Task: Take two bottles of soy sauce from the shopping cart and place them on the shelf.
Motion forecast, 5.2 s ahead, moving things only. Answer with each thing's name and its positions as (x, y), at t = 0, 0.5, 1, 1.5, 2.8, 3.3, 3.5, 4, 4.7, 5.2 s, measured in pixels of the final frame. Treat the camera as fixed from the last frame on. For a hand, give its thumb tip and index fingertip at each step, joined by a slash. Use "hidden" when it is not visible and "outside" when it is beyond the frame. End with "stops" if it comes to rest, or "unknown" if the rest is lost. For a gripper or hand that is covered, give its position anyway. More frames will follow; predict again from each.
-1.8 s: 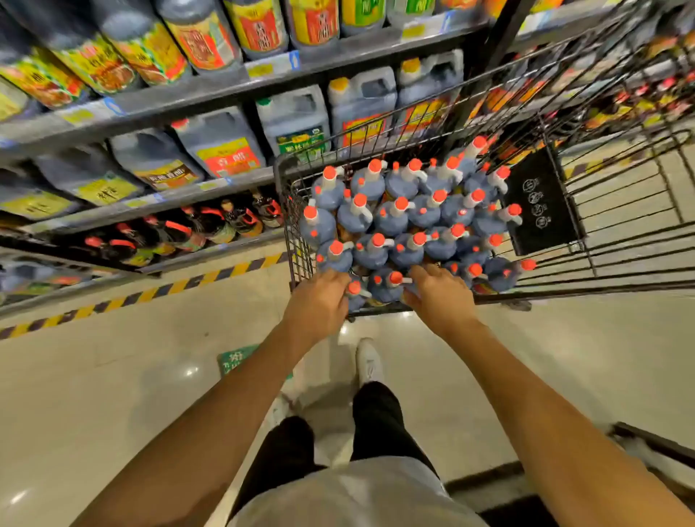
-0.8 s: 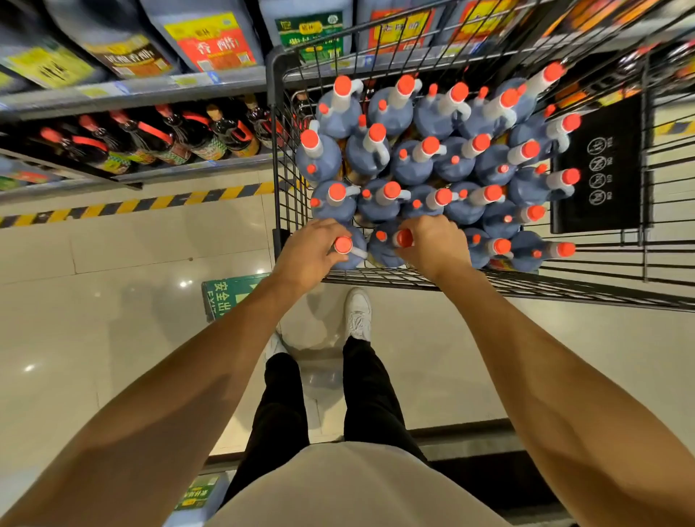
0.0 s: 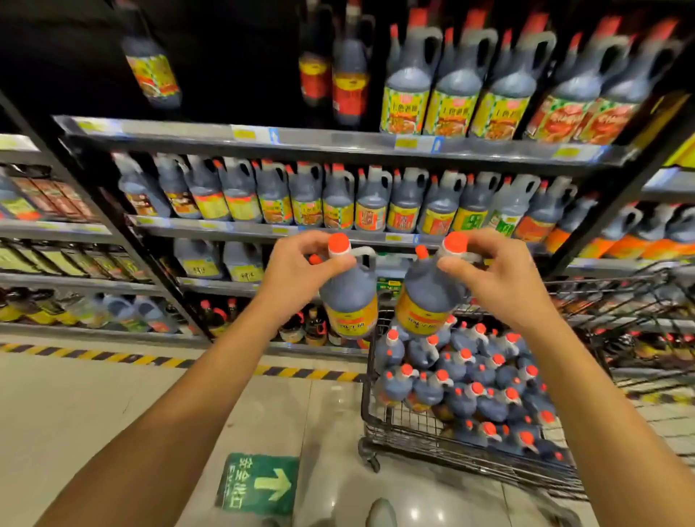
yellow-label soy sauce bottle: (349, 293) (119, 242) (47, 144) (45, 42) (70, 63) (79, 65) (92, 70) stops
yellow-label soy sauce bottle: (430, 291) (224, 236) (150, 139) (113, 42) (132, 70) (128, 67) (145, 74) stops
left hand: (351, 257)/(348, 250) (122, 167)/(112, 153) (34, 74)/(43, 75) outside (65, 14)/(65, 17) (79, 40)/(63, 9) (109, 99)/(82, 61) (110, 107)/(97, 85) (146, 194)/(156, 188) (305, 420)/(319, 415)
right hand: (441, 260)/(444, 253) (226, 162)/(232, 152) (141, 80)/(139, 67) (109, 2)/outside (125, 25)/(127, 16) (118, 52)/(151, 24) (137, 103)/(166, 71) (145, 108)/(169, 87) (200, 205)/(219, 200) (334, 496)/(353, 494)

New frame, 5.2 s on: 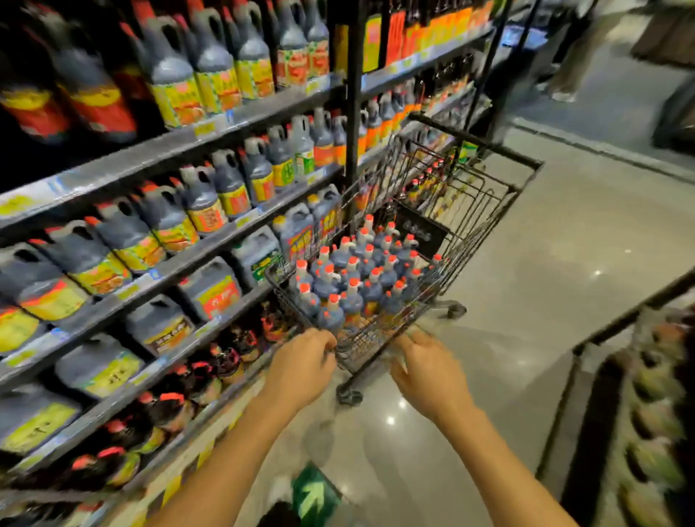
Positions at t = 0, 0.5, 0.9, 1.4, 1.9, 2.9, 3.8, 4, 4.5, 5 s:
yellow-label soy sauce bottle: hidden (394, 299) (394, 299) (394, 299) (397, 297) (389, 225) (321, 191) (273, 232) (109, 312) outside
red-label soy sauce bottle: hidden (411, 283) (411, 283) (411, 283) (409, 282) (419, 202) (377, 143) (334, 166) (185, 217) (28, 158)
left hand: (333, 349)/(336, 340) (390, 290)/(390, 289) (382, 272)/(383, 270) (395, 283)/(390, 282) (405, 290)/(394, 288) (388, 213)/(383, 206) (306, 128)/(295, 131) (244, 163)/(225, 160) (25, 241)/outside outside
right hand: (391, 355)/(395, 348) (445, 299)/(446, 295) (428, 249)/(429, 249) (422, 256)/(418, 254) (416, 278)/(408, 274) (416, 196)/(416, 192) (353, 101)/(348, 103) (305, 116)/(295, 121) (136, 152)/(139, 174) outside

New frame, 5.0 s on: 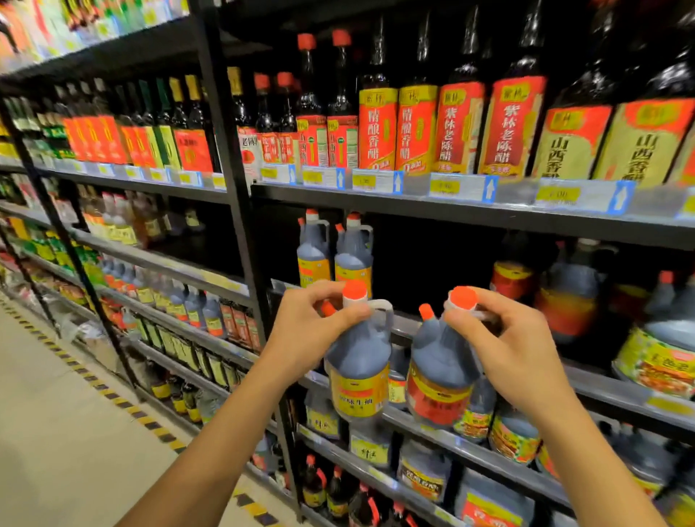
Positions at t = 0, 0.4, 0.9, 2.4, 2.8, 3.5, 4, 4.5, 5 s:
yellow-label soy sauce bottle: (358, 356) (382, 274) (389, 265) (395, 274) stops
red-label soy sauce bottle: (443, 362) (445, 284) (429, 269) (440, 282) stops
left hand: (366, 304)/(365, 292) (383, 239)/(383, 223) (393, 241)/(395, 221) (392, 236)/(391, 229) (383, 271)/(386, 249) (389, 478)/(400, 460) outside unknown
right hand: (451, 313)/(444, 309) (456, 250)/(453, 240) (437, 245)/(438, 235) (451, 259)/(472, 246) (459, 288)/(468, 278) outside/(501, 514) unknown

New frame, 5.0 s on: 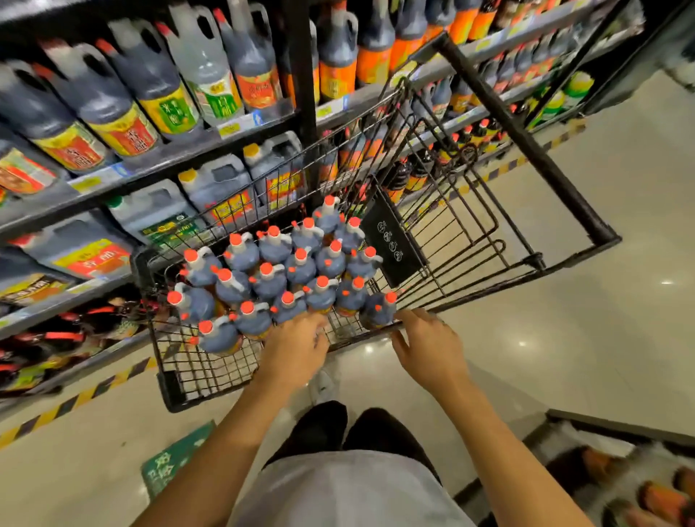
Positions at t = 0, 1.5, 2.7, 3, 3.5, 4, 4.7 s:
red-label soy sauce bottle: (351, 296) (356, 281) (215, 278) outside hidden hidden hidden
red-label soy sauce bottle: (379, 310) (380, 296) (321, 198) (74, 385) hidden hidden hidden
left hand: (320, 331)/(325, 322) (357, 290)/(352, 283) (137, 242)/(101, 229) unknown
right hand: (394, 331)/(395, 315) (391, 303)/(384, 291) (290, 155)/(305, 138) outside/(18, 236) unknown

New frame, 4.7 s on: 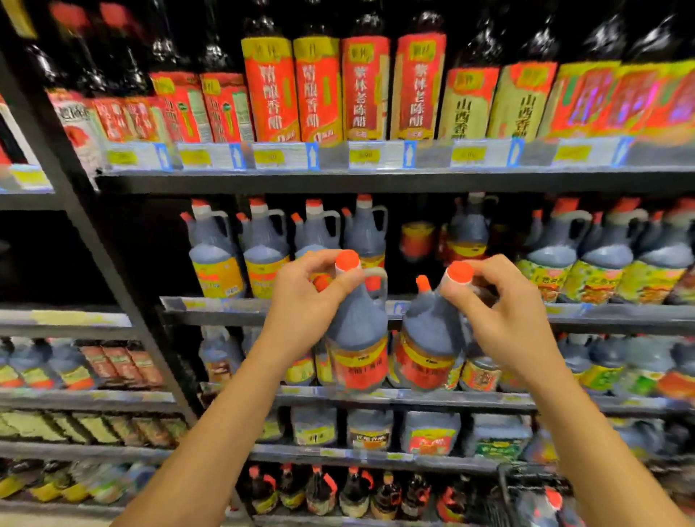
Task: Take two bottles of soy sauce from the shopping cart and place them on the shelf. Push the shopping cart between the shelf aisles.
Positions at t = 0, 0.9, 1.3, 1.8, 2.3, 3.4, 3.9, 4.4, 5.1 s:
red-label soy sauce bottle: (356, 326) (429, 244) (432, 249) (428, 253) (426, 254) (424, 255) (424, 255) (424, 255) hidden
red-label soy sauce bottle: (432, 330) (494, 244) (488, 252) (482, 253) (478, 254) (478, 257) (479, 256) (479, 256) hidden
black wire shopping cart: (576, 498) (576, 498) (576, 498) (576, 498) (576, 498) (576, 498) (576, 498) (576, 498) outside
left hand: (363, 267)/(366, 259) (428, 216)/(427, 204) (436, 219)/(438, 209) (434, 208)/(434, 203) (438, 219)/(429, 205) (423, 284)/(403, 253) (422, 368)/(431, 362) (511, 495)/(519, 495) (523, 491)/(523, 456)
right hand: (445, 285)/(447, 281) (505, 219)/(508, 209) (495, 228)/(497, 219) (488, 212)/(485, 214) (476, 234)/(486, 212) (472, 288)/(489, 264) (490, 406)/(501, 396) outside outside

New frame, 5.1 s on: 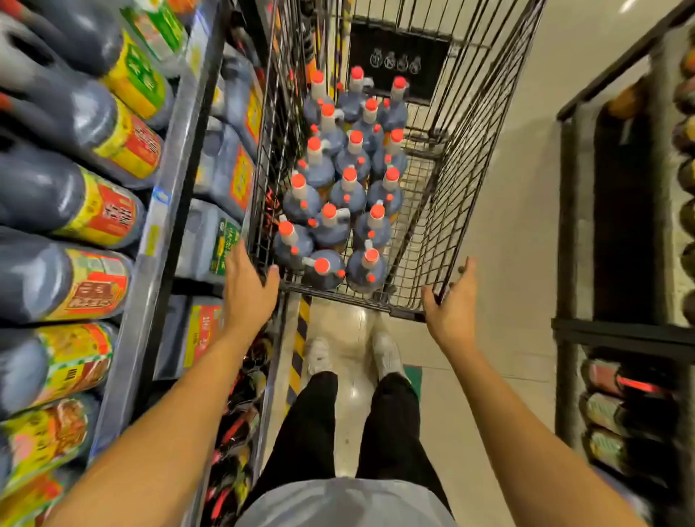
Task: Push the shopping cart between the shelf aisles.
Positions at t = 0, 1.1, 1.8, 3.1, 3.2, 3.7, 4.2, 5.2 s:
black wire shopping cart: (380, 152) (369, 202) (396, 298) outside outside outside outside outside
left hand: (274, 267)/(238, 244) (277, 259)/(254, 237) (316, 364)/(281, 332) outside outside outside outside outside
right hand: (424, 290)/(459, 262) (448, 288)/(471, 270) (466, 376)/(505, 349) outside outside outside outside outside

